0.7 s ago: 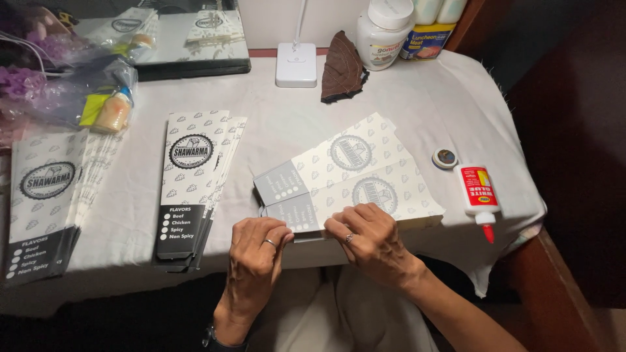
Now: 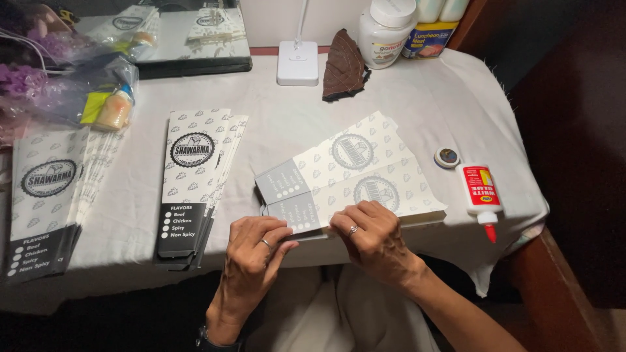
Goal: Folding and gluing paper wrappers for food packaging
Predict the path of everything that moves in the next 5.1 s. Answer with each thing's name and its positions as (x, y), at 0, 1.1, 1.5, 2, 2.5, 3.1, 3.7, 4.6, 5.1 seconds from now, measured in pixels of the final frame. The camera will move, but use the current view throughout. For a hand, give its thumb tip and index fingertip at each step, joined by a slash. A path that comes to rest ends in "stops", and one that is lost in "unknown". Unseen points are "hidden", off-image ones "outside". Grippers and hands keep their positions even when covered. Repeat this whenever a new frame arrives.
left hand: (298, 243)/(289, 232) (292, 232)/(288, 233) (293, 235)/(287, 234) (281, 232)/(279, 232) (283, 228)/(277, 233) (277, 227)/(263, 237) (297, 244)/(306, 228) (300, 236)/(343, 221) (292, 235)/(351, 218)
right hand: (327, 224)/(338, 227) (326, 223)/(333, 230) (328, 226)/(325, 232) (321, 227)/(325, 229) (317, 226)/(324, 227) (318, 226)/(324, 228) (341, 219)/(347, 222) (364, 218)/(375, 220) (361, 229)/(376, 223)

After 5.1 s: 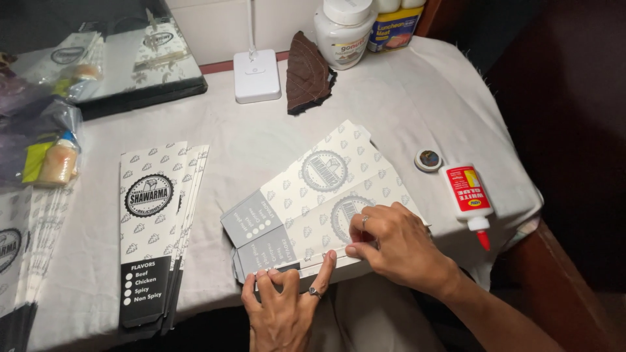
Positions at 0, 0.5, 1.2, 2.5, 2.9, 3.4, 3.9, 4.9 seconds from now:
small round white jar with dark lid: (428, 160) (428, 160) (428, 160) hidden hidden hidden hidden (278, 277)
left hand: (272, 275)/(332, 251) (273, 274)/(333, 250) (270, 272)/(331, 251) (281, 279)/(330, 251) (286, 284)/(332, 251) (289, 283)/(333, 250) (291, 278)/(324, 253) (280, 283)/(298, 276)
right hand: (349, 252)/(363, 244) (364, 241)/(377, 240) (382, 227)/(395, 232) (361, 262)/(353, 251) (383, 259)/(378, 246) (390, 252)/(386, 242) (353, 267)/(348, 257) (286, 269)/(272, 259)

